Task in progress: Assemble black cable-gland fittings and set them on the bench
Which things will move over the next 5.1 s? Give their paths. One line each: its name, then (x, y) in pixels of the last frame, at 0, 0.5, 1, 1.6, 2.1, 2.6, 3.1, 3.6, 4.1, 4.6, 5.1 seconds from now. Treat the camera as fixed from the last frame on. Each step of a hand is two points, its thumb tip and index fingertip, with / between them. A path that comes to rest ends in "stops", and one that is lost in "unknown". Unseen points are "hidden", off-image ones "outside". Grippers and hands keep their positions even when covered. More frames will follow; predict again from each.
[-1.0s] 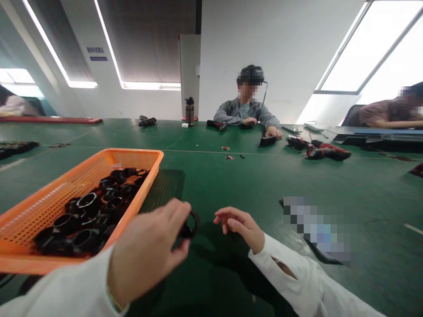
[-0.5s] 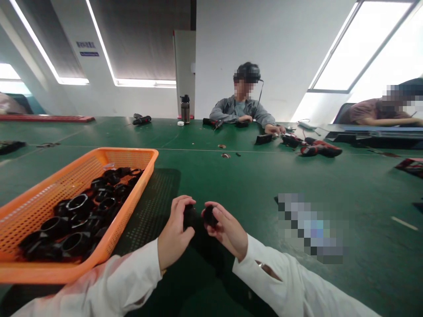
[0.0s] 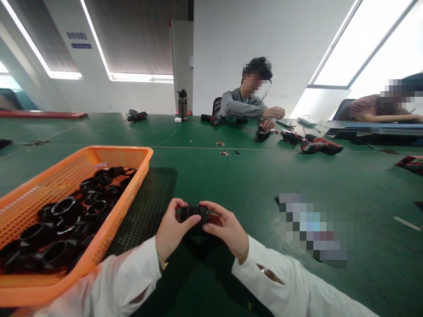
black threaded cable-gland body: (185, 214) (193, 212) (193, 214) (194, 217) (193, 222) (194, 214) stops
left hand: (198, 216)/(184, 208) (190, 217)/(187, 211) (190, 219)/(194, 221) (192, 221)/(193, 226) (197, 229)/(196, 236) (197, 222)/(197, 231) (195, 216)/(192, 227) stops
right hand: (202, 231)/(199, 205) (205, 227)/(203, 206) (205, 226)/(204, 207) (210, 227)/(204, 209) (212, 227)/(202, 212) (212, 222)/(204, 207) (211, 220)/(203, 205) (213, 224)/(204, 206) (211, 225)/(207, 211) stops

